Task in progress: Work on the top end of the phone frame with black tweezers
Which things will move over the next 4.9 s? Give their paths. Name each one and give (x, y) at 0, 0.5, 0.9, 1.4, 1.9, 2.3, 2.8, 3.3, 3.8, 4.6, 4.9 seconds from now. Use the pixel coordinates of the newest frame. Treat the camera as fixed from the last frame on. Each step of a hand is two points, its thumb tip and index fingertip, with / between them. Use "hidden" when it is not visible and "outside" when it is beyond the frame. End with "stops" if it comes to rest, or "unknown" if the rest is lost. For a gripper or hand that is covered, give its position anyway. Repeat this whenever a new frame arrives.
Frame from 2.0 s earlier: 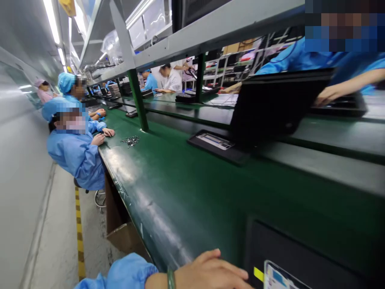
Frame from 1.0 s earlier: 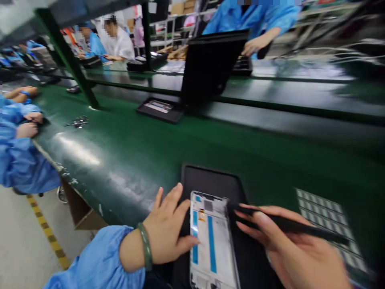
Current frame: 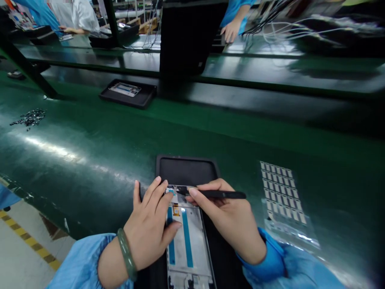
black tweezers: (213, 193) (211, 194) (210, 194) (208, 197) (212, 181) (207, 184) (204, 185) (204, 186) (204, 186) (199, 185) (205, 184)
left hand: (175, 219)/(175, 195) (175, 219)/(174, 194) (175, 219)/(173, 196) (177, 215)/(177, 193) (180, 214)/(178, 191) (178, 212)/(177, 189) (185, 215)/(178, 189) stops
right hand: (191, 187)/(195, 191) (190, 188)/(195, 191) (189, 189)/(194, 191) (187, 192)/(190, 192) (187, 178)/(193, 176) (186, 183)/(190, 183) (184, 183)/(187, 182) (184, 184)/(186, 182) (184, 182)/(187, 181) (183, 183)/(183, 183) (185, 182)/(189, 181)

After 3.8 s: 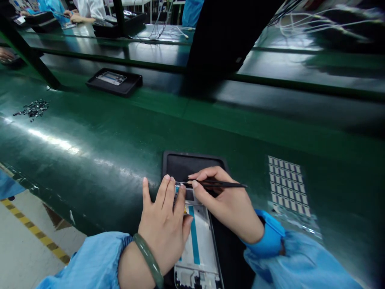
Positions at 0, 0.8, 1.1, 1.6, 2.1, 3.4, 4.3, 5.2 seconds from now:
black tweezers: (215, 185) (211, 184) (216, 183) (212, 186) (207, 175) (214, 188) (217, 182) (213, 182)
right hand: (194, 180)/(197, 179) (192, 181)/(193, 181) (194, 180)/(199, 179) (192, 184)/(194, 182) (188, 175)/(190, 175) (191, 184)/(192, 184) (193, 180)/(196, 178) (191, 178)/(194, 179)

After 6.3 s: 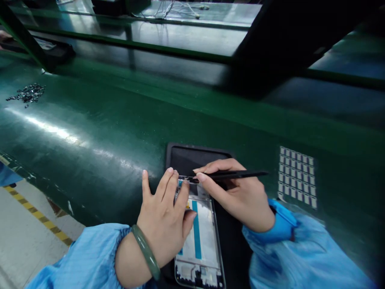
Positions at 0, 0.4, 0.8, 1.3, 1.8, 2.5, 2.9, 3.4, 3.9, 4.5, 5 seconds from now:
black tweezers: (227, 175) (223, 175) (223, 174) (222, 173) (220, 172) (228, 171) (221, 172) (216, 174) (220, 174) stops

